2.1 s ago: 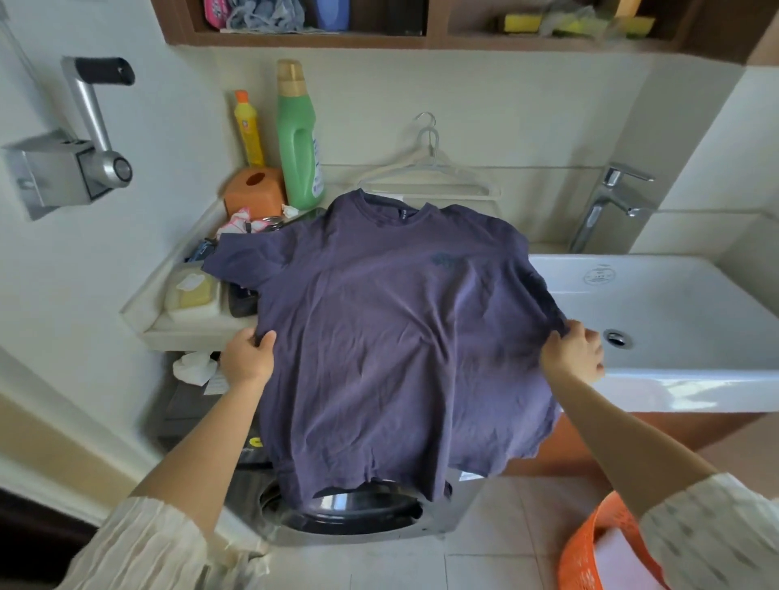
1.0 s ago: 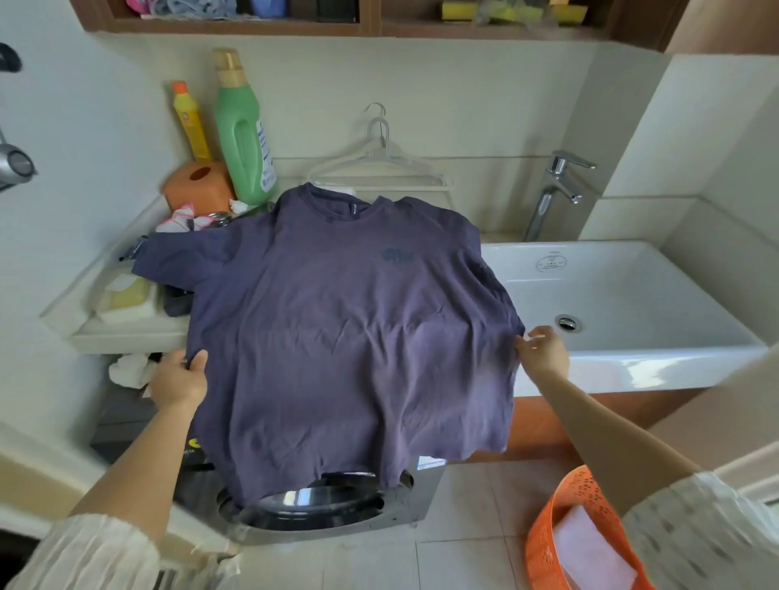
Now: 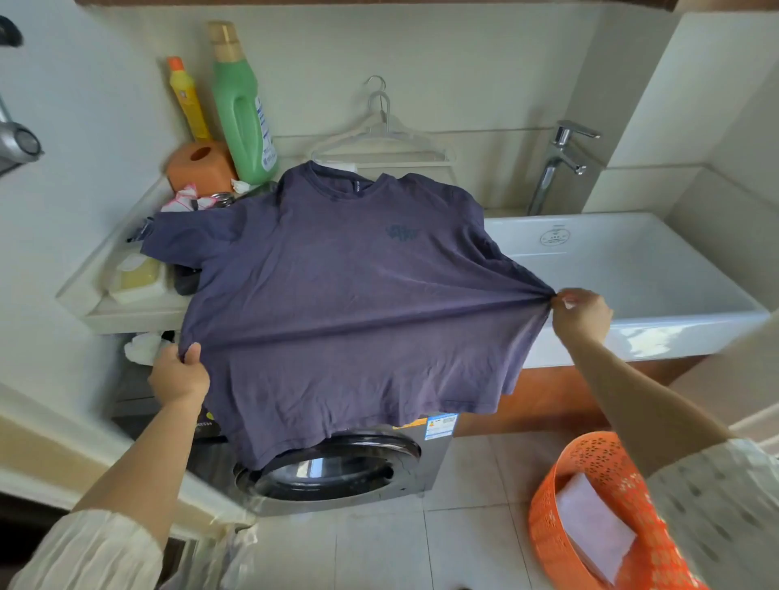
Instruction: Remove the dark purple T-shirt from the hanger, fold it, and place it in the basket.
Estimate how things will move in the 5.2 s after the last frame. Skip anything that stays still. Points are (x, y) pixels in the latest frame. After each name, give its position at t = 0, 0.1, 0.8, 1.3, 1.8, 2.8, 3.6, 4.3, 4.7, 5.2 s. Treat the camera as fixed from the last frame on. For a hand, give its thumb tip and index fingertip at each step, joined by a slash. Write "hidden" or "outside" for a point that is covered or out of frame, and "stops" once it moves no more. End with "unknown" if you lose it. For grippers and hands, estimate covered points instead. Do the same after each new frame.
dark purple T-shirt: (359, 307) (359, 309) (363, 308) (362, 317) (362, 328) (373, 316) (362, 288) (368, 296) (371, 301) (364, 310)
left hand: (191, 346)/(193, 365) (195, 353)/(197, 370) (201, 383)/(202, 399) (206, 414)/(199, 420) (209, 485)/(208, 481) (353, 291)/(339, 275) (435, 234)/(433, 227) (415, 227)/(416, 223) (400, 253)/(397, 241) (420, 250)/(411, 230)
right hand: (561, 303)/(556, 300) (553, 314)/(549, 316) (539, 383)/(527, 384) (538, 423)/(529, 420) (538, 456)/(538, 456) (521, 279)/(525, 294) (519, 216)/(521, 215) (495, 276)/(504, 270) (496, 266)/(491, 237) (444, 243)/(469, 223)

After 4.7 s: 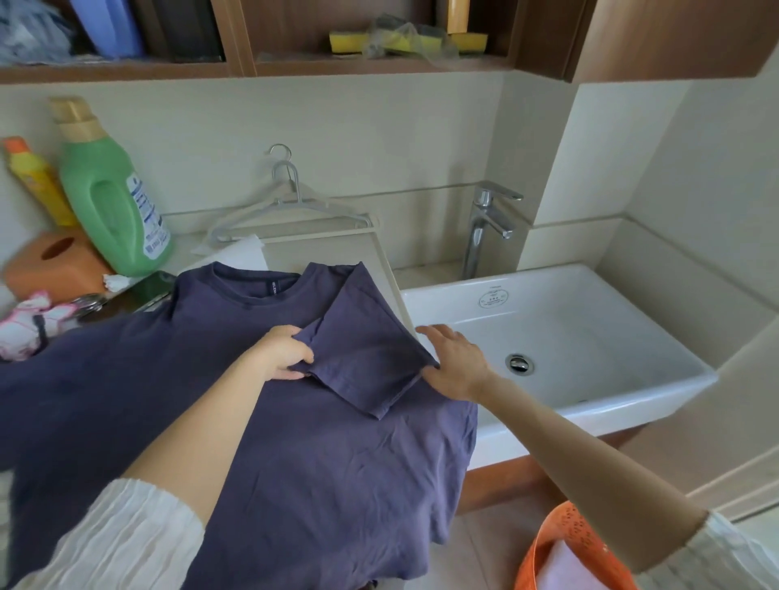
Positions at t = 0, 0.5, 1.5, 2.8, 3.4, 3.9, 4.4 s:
dark purple T-shirt: (278, 432) (274, 436) (239, 441) (257, 437) (291, 419) (278, 410) (277, 499)
left hand: (314, 359)/(311, 339) (338, 349)/(328, 322) outside (184, 349)/(170, 331) (181, 304)/(177, 292) (127, 276)/(124, 284) (65, 433)/(96, 395)
right hand: (428, 366)/(419, 328) (368, 336)/(395, 306) (167, 381)/(170, 346) (223, 360)/(232, 333) (361, 281)/(362, 277) (374, 236)/(357, 234) (429, 344)/(398, 323)

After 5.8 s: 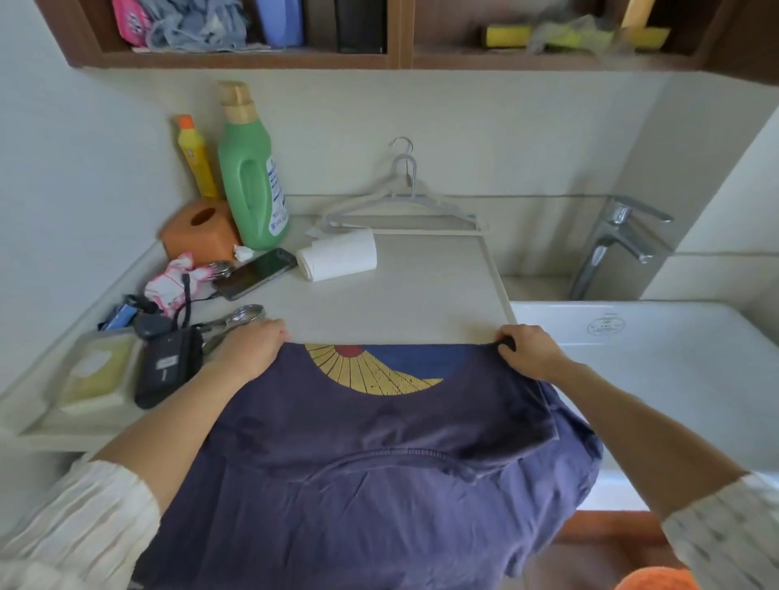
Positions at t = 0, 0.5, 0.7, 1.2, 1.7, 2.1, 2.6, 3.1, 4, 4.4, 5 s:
dark purple T-shirt: (383, 462) (395, 380) (395, 342) (391, 334) (391, 340) (391, 341) (390, 378) (391, 386) (394, 388) (396, 391) (387, 333)
left hand: (283, 330)/(276, 342) (314, 278)/(287, 273) (311, 234)/(289, 232) (329, 240)/(327, 233) (308, 241)/(306, 241) (297, 238)/(300, 238) (269, 289)/(281, 283) (299, 335)/(295, 354) (285, 305)/(271, 292) (301, 306)/(307, 287) (290, 247)/(289, 242)
right hand: (502, 347)/(495, 343) (498, 244)/(491, 244) (490, 209)/(484, 215) (425, 247)/(425, 234) (452, 247)/(452, 246) (469, 232)/(460, 220) (509, 286)/(498, 277) (477, 329)/(485, 334) (476, 293)/(496, 285) (466, 301)/(455, 276) (478, 255)/(469, 244)

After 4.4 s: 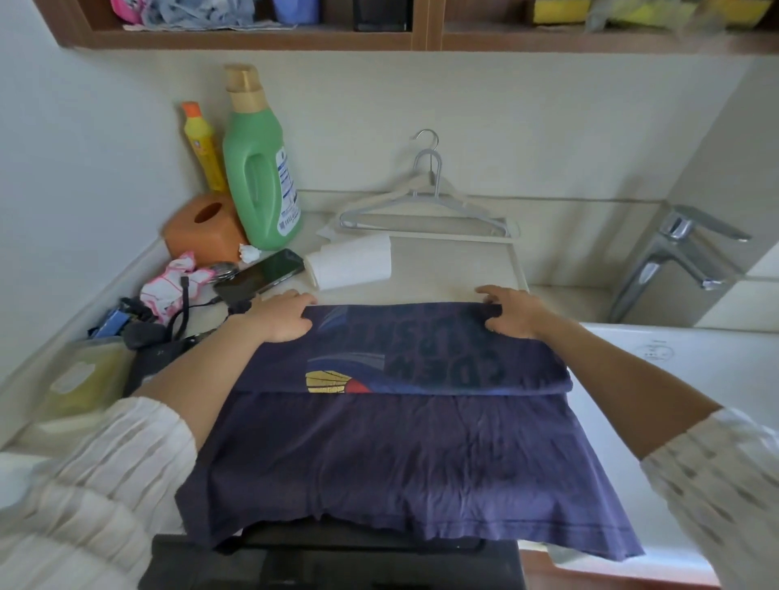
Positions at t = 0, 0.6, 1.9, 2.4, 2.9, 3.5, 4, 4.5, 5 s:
dark purple T-shirt: (404, 420) (398, 355) (410, 406) (360, 390) (366, 387) (368, 385) (363, 389) (395, 399) (425, 398)
left hand: (305, 319)/(314, 296) (294, 254)/(294, 248) (311, 366)/(324, 372) (504, 343)/(497, 334) (509, 345)/(499, 340) (507, 343)/(499, 337) (475, 348)/(474, 326) (243, 388)/(215, 377) (247, 393)/(205, 385)
right hand: (489, 322)/(478, 291) (507, 271)/(497, 256) (607, 364)/(601, 367) (569, 340)/(557, 334) (592, 333)/(590, 337) (565, 335)/(560, 351) (568, 310)/(562, 293) (397, 384)/(414, 339) (338, 424)/(342, 375)

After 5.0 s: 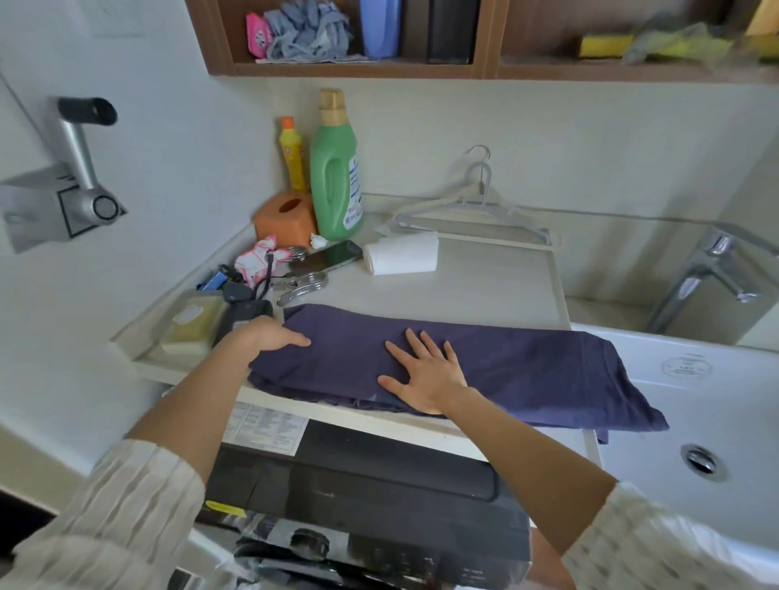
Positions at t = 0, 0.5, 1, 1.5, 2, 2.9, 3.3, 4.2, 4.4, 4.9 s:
dark purple T-shirt: (456, 367) (476, 371) (477, 365) (503, 370) (503, 373) (516, 366) (538, 381) (506, 352) (527, 368) (519, 372)
left hand: (312, 342)/(279, 335) (381, 283)/(380, 303) (390, 308)/(393, 292) (425, 346)/(423, 319) (407, 347)/(387, 313) (506, 332)/(503, 311) (529, 362)/(526, 333) (506, 326)/(511, 299) (529, 353)/(535, 334) (516, 352)/(481, 335)
right hand: (381, 374)/(387, 339) (379, 381)/(393, 332) (365, 362)/(378, 322) (428, 333)/(432, 312) (436, 356)/(455, 330) (536, 316)/(509, 324) (537, 367)/(544, 332) (559, 313)/(538, 315) (545, 344)/(553, 331) (552, 366)/(559, 363)

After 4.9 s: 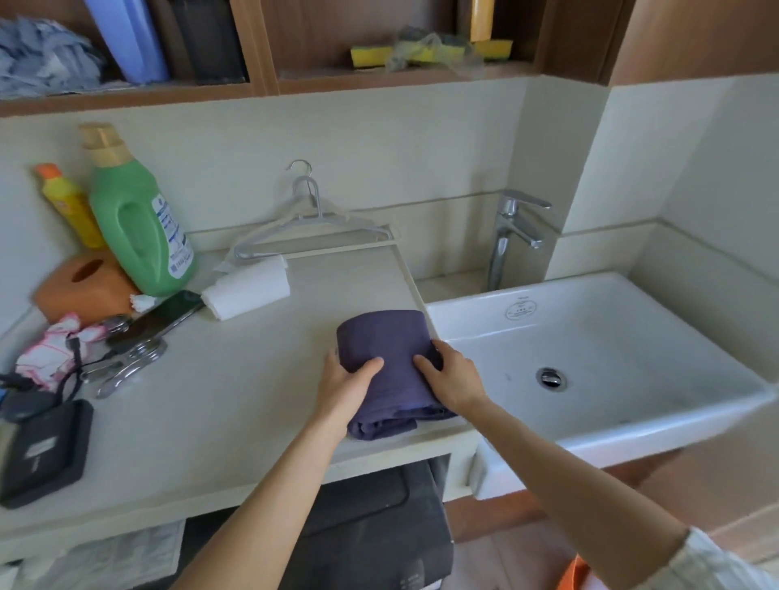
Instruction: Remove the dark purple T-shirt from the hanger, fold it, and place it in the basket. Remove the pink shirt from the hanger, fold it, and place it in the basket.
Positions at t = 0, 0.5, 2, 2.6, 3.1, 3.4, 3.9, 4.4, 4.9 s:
dark purple T-shirt: (392, 371) (620, 437) outside outside outside outside hidden hidden hidden
left hand: (382, 354)/(349, 347) (613, 441)/(589, 405) outside outside outside outside unknown
right hand: (418, 354)/(425, 348) (647, 438)/(629, 408) outside outside outside outside unknown

